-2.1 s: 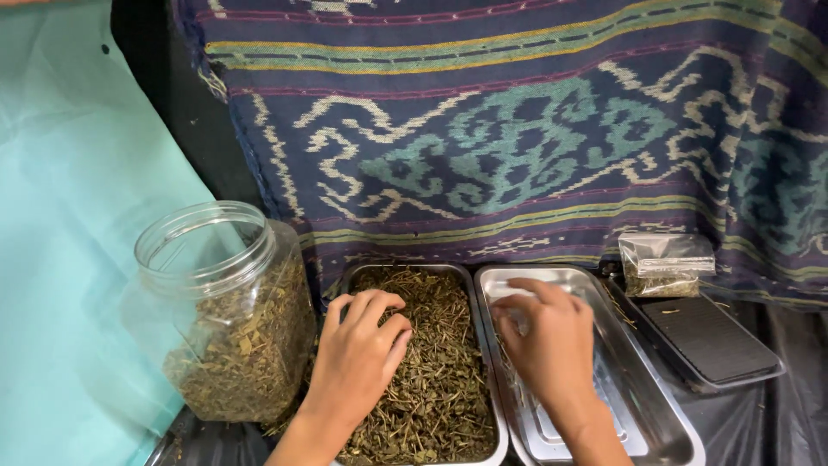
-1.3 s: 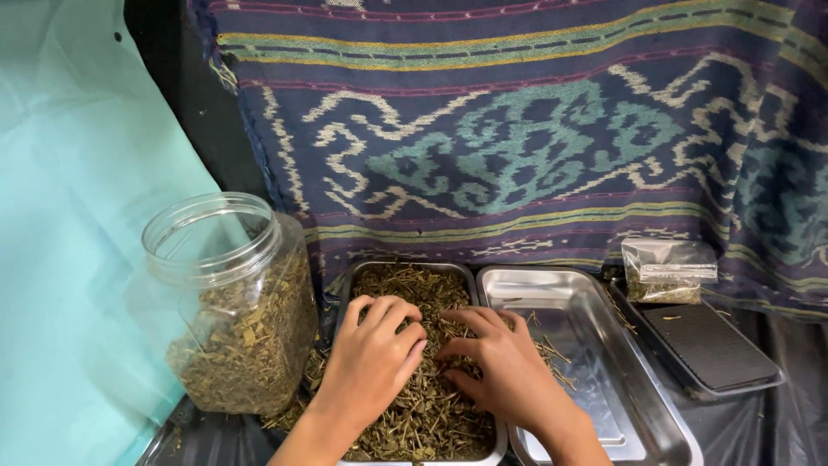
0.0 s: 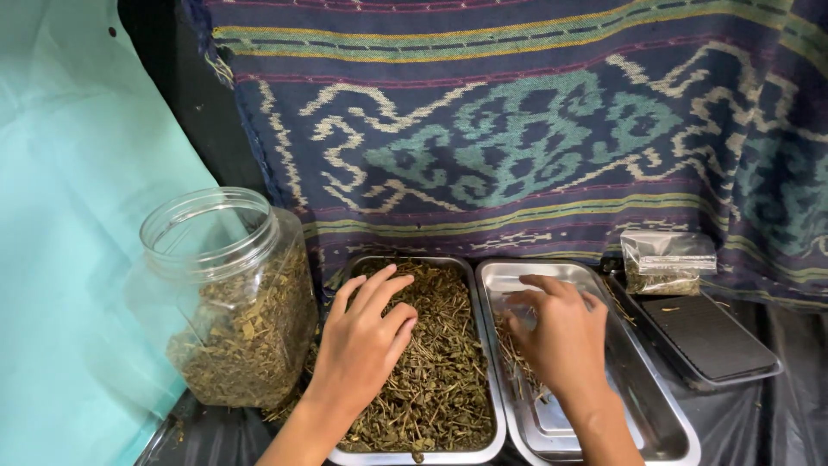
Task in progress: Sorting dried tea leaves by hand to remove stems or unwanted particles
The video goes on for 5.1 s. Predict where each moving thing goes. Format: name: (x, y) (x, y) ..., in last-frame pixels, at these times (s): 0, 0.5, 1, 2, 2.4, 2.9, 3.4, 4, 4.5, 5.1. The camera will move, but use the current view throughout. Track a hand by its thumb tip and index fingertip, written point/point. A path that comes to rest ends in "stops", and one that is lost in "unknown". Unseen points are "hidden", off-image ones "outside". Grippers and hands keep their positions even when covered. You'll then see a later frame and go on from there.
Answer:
thin dried tea stem: hidden hidden hidden hidden hidden (433, 338) (433, 336) (429, 333) (476, 330) hidden
left hand: (410, 322)/(414, 314) (416, 340)/(421, 327) (408, 331)/(416, 322) (398, 338)/(412, 318) (401, 338)/(409, 322) (415, 341)/(427, 319) (424, 347)/(429, 328) (423, 342)/(425, 325) (403, 325)/(404, 319) (420, 336)/(423, 328)
right hand: (508, 319)/(509, 306) (446, 353)/(446, 350) (512, 314)/(515, 303) (450, 343)/(442, 319) (423, 374)/(429, 360) (438, 351)/(438, 347) (441, 344)/(435, 344) (436, 340)/(434, 333) (480, 335)/(475, 326) (449, 355)/(448, 352)

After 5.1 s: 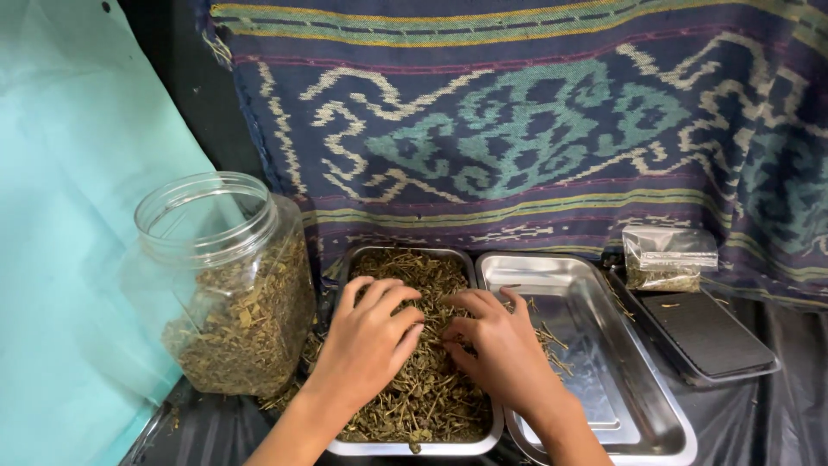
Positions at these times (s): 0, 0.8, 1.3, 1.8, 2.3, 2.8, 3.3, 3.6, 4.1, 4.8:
right hand: (447, 347)/(447, 343) (448, 337)/(444, 332) (481, 314)/(481, 299) (485, 309)/(485, 304) (437, 356)/(432, 337) (442, 337)/(438, 334) (475, 314)/(472, 305) (522, 303)/(531, 295) (441, 338)/(435, 324) (461, 322)/(460, 316)

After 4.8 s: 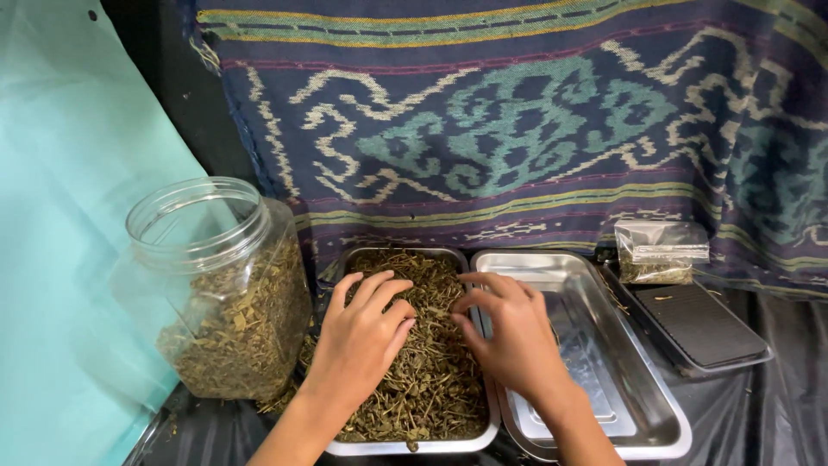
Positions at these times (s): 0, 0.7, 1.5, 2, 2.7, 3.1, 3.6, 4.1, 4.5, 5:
left hand: (410, 322)/(412, 313) (404, 319)/(408, 311) (405, 319)/(407, 315) (405, 319)/(407, 312) (408, 320)/(410, 313) (406, 319)/(406, 313) (400, 323)/(406, 316) (407, 326)/(408, 321) (422, 343)/(425, 334) (418, 326)/(422, 322)
right hand: (456, 320)/(455, 314) (460, 362)/(463, 349) (434, 355)/(444, 347) (424, 373)/(422, 338) (436, 333)/(437, 330) (431, 350)/(432, 346) (505, 310)/(510, 307) (441, 338)/(438, 337) (458, 316)/(458, 312) (491, 308)/(493, 297)

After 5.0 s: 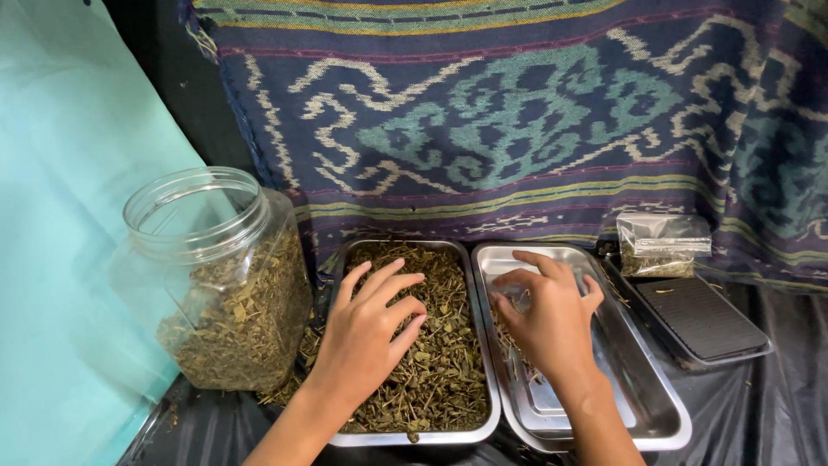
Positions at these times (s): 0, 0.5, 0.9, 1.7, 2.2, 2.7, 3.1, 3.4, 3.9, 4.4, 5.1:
pile of dried tea leaves: (420, 347) (420, 347) (420, 347) (420, 347) (420, 347) (420, 347) (404, 347) (400, 354) (414, 342) (406, 346) (401, 351)
left hand: (420, 318)/(424, 314) (435, 324)/(439, 313) (404, 311)/(408, 305) (406, 313)/(409, 309) (408, 313)/(411, 304) (396, 293)/(397, 282) (389, 287)/(392, 279) (372, 276)/(383, 257) (370, 276)/(378, 258) (379, 284)/(389, 267) (405, 276)/(416, 261)
right hand: (494, 301)/(495, 290) (441, 330)/(441, 327) (495, 306)/(501, 306) (478, 307)/(478, 302) (453, 349)/(457, 333) (410, 376)/(405, 327) (411, 370)/(408, 335) (389, 392)/(379, 342) (362, 391)/(337, 326) (414, 326)/(413, 316) (411, 359)/(411, 350)

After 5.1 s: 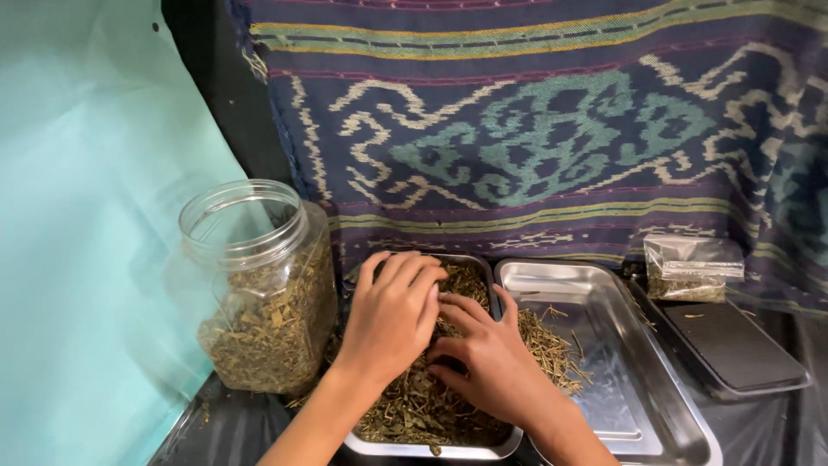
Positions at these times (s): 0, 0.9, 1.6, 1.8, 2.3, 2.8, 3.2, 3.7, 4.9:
dried tea sprig: hidden (452, 320) (453, 323) (454, 319) (455, 321) (504, 302) hidden hidden hidden
left hand: (433, 289)/(445, 274) (448, 331)/(442, 314) (443, 329)/(448, 314) (440, 325)/(442, 318) (447, 328)/(448, 317) (431, 328)/(435, 320) (436, 329)/(436, 322) (434, 329)/(435, 324) (446, 333)/(446, 312)
right hand: (436, 371)/(436, 362) (459, 313)/(457, 313) (452, 324)/(458, 320) (463, 316)/(465, 316) (458, 319)/(457, 319) (502, 309)/(503, 298) (461, 331)/(464, 327) (527, 305)/(532, 293) (476, 331)/(470, 326)

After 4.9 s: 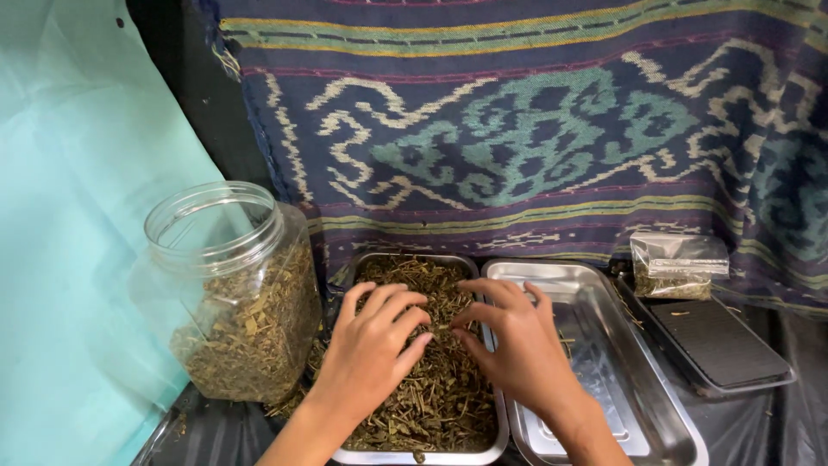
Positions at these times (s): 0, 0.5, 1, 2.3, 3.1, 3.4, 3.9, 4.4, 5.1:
left hand: (430, 337)/(429, 315) (437, 341)/(434, 313) (417, 316)/(421, 302) (407, 314)/(409, 305) (418, 327)/(419, 318) (426, 334)/(427, 322) (438, 348)/(433, 333) (425, 331)/(426, 317) (210, 189)/(211, 191)
right hand: (460, 335)/(454, 330) (463, 332)/(461, 326) (451, 346)/(452, 333) (452, 343)/(450, 332) (446, 351)/(450, 349) (442, 362)/(445, 353) (446, 347)/(449, 345) (452, 337)/(456, 334) (443, 351)/(448, 345)

